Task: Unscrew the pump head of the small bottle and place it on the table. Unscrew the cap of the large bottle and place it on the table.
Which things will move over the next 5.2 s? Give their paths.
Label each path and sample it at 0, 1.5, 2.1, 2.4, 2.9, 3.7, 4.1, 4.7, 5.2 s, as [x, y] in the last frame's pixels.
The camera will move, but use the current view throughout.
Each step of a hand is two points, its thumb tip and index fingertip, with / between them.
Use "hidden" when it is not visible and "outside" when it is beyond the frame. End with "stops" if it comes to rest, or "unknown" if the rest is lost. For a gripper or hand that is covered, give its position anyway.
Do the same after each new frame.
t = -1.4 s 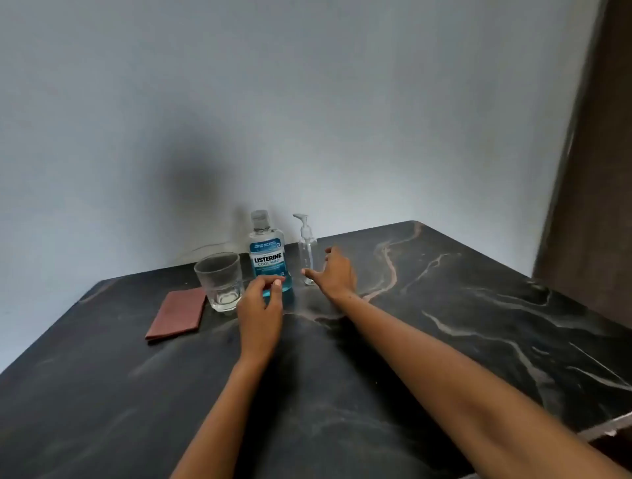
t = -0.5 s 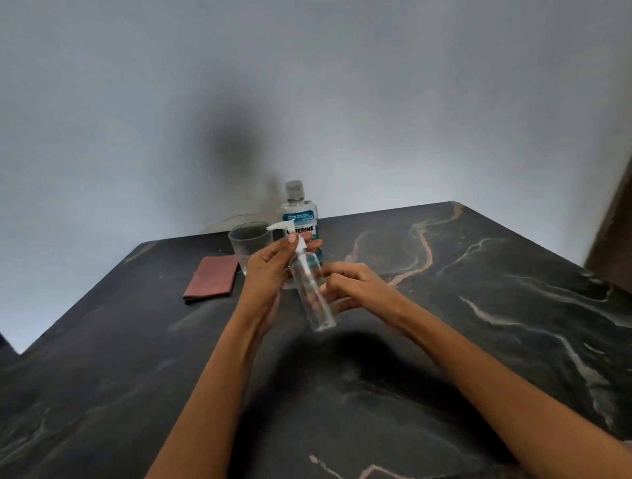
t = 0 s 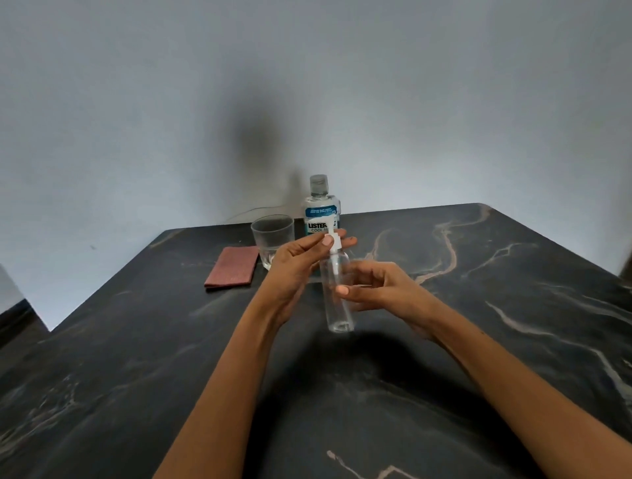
small clear plastic bottle: [337, 291] [344, 288] [356, 284] [361, 280] [343, 283] [317, 293] [322, 291] stops
white pump head with tube: [334, 242] [333, 238] [282, 173] [271, 188] [293, 285] [277, 303] [278, 321] stops
left hand: [332, 240]/[344, 235] [338, 245]/[331, 234] [295, 180]/[284, 185] [282, 195]/[275, 200] [307, 288]/[295, 281] [299, 297]/[285, 293] [282, 265]/[277, 273] [282, 216]/[292, 214] [289, 225]/[297, 222]
right hand: [339, 289]/[329, 270] [337, 290]/[344, 269] [344, 294]/[354, 270] [351, 291]/[361, 268] [333, 293]/[346, 267] [308, 312]/[320, 275] [337, 325]/[334, 288] [340, 238]/[360, 231] [299, 229]/[338, 217]

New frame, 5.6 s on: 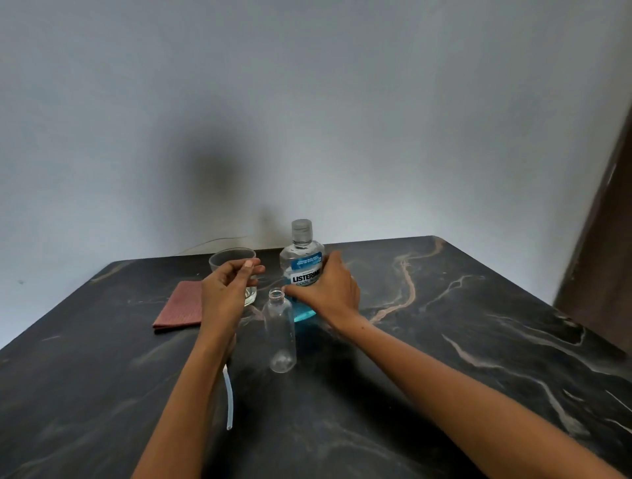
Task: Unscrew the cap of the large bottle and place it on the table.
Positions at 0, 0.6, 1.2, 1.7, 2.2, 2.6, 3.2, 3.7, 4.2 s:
large Listerine mouthwash bottle: [304, 278] [337, 314] [333, 316] [334, 320] [337, 321] [338, 319] [341, 318] stops
translucent plastic bottle cap: [302, 230] [338, 257] [337, 259] [339, 263] hidden hidden hidden [346, 256] [345, 254]
left hand: [246, 261]/[254, 257] [290, 235]/[297, 229] [331, 264]/[333, 237] [355, 232]/[360, 239] [359, 198]/[355, 248] [343, 192]/[356, 238] [330, 190]/[349, 240] [355, 248]/[348, 225] [368, 236]/[341, 225]
right hand: [281, 286]/[316, 262] [313, 331]/[351, 297] [323, 329]/[347, 303] [335, 302]/[332, 271] [328, 303]/[330, 283] [327, 303]/[337, 279] [328, 297]/[344, 274] [327, 298]/[347, 274] [324, 299]/[350, 277]

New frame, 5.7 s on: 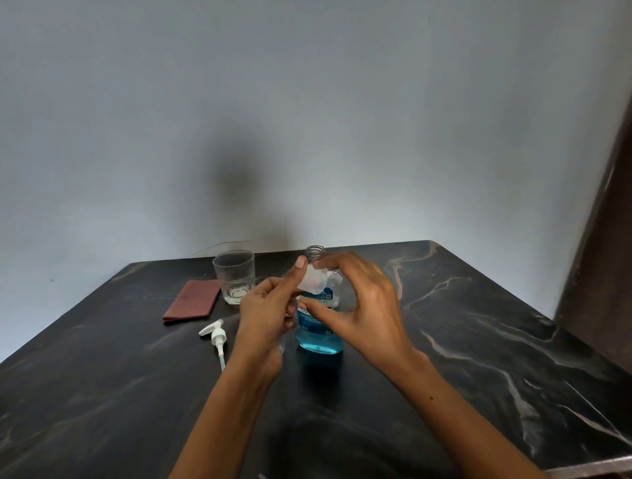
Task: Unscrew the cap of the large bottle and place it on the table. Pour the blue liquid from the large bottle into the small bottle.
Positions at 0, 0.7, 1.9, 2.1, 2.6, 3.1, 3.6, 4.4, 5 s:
large Listerine mouthwash bottle: [319, 307] [319, 307] [305, 303] [308, 305] [316, 305] [330, 303] [327, 307] [329, 298] [329, 292]
translucent plastic bottle cap: [312, 278] [376, 362] [366, 361] stops
left hand: [302, 262]/[300, 282] [258, 267]/[258, 281] [276, 319]/[261, 296] [276, 319]/[260, 297] [275, 319]/[260, 300] [272, 321]/[265, 299] [269, 324]/[264, 296] stops
right hand: [303, 296]/[318, 260] [356, 370]/[369, 327] [310, 303]/[320, 271] [311, 309]/[326, 270] [316, 312]/[333, 272] [329, 306]/[309, 264] [330, 304]/[301, 268] [332, 296]/[299, 266] [331, 290]/[295, 263]

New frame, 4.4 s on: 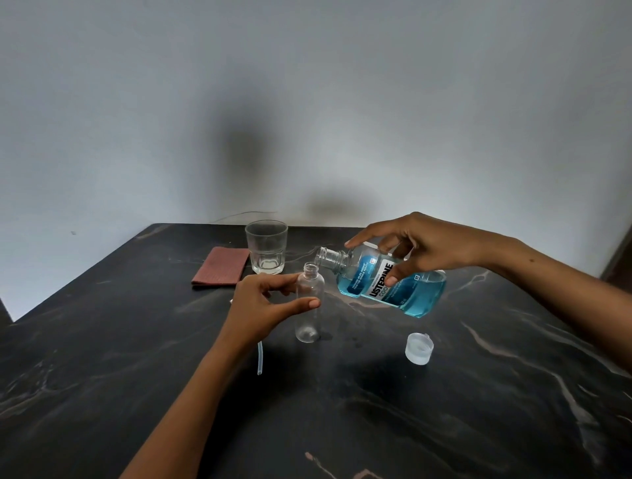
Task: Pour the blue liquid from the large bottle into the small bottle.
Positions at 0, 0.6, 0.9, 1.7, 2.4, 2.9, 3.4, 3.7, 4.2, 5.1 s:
large Listerine mouthwash bottle: [382, 278] [383, 272] [383, 269] [383, 267] [383, 266] [382, 263] stops
right hand: [384, 277]/[350, 241] [384, 271]/[347, 239] [383, 268]/[346, 237] [387, 264]/[347, 238] [385, 262]/[343, 235] [387, 263]/[344, 237] [385, 260]/[342, 232] stops

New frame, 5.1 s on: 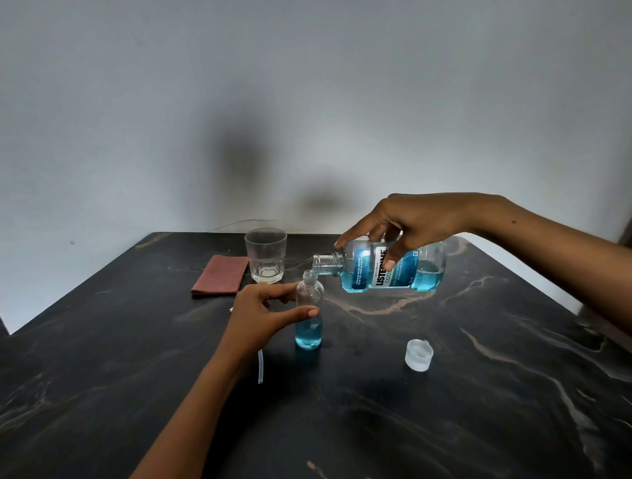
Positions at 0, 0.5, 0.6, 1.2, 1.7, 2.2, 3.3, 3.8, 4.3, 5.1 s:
left hand: [315, 312]/[307, 282] [314, 313]/[305, 284] [314, 313]/[306, 285] [316, 312]/[307, 285] [306, 296]/[311, 285] stops

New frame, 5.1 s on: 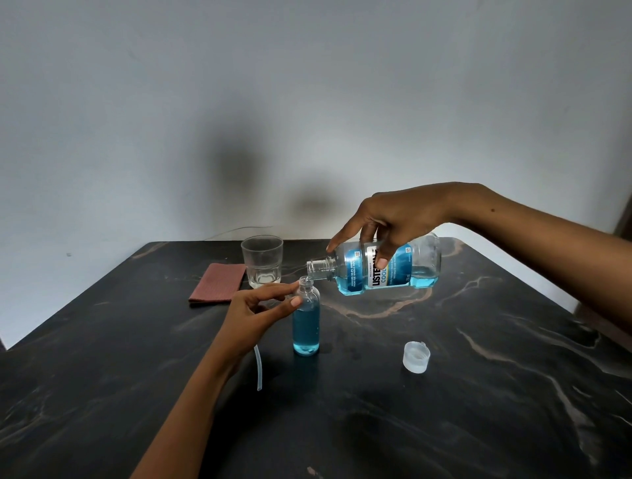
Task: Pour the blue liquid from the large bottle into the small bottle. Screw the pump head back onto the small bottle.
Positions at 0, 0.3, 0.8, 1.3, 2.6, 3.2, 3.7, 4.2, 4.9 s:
white pump head with tube: [259, 363] [259, 363] [259, 363] [259, 363] [259, 363] [259, 363] [259, 363] [252, 317] [256, 162]
large Listerine mouthwash bottle: [375, 265] [375, 264] [377, 267] [384, 282] [384, 293] stops
left hand: [298, 302]/[301, 283] [297, 302]/[300, 283] [298, 302]/[301, 284] [297, 302]/[300, 283] [298, 300]/[300, 283] [252, 278]/[255, 276] [246, 290]/[242, 299] [268, 312]/[249, 314] [264, 182]/[259, 176]
right hand: [380, 264]/[333, 247] [379, 262]/[334, 245] [379, 267]/[333, 249] [387, 279]/[354, 248] [414, 315]/[431, 291] [287, 331]/[308, 303] [290, 336]/[307, 307] stops

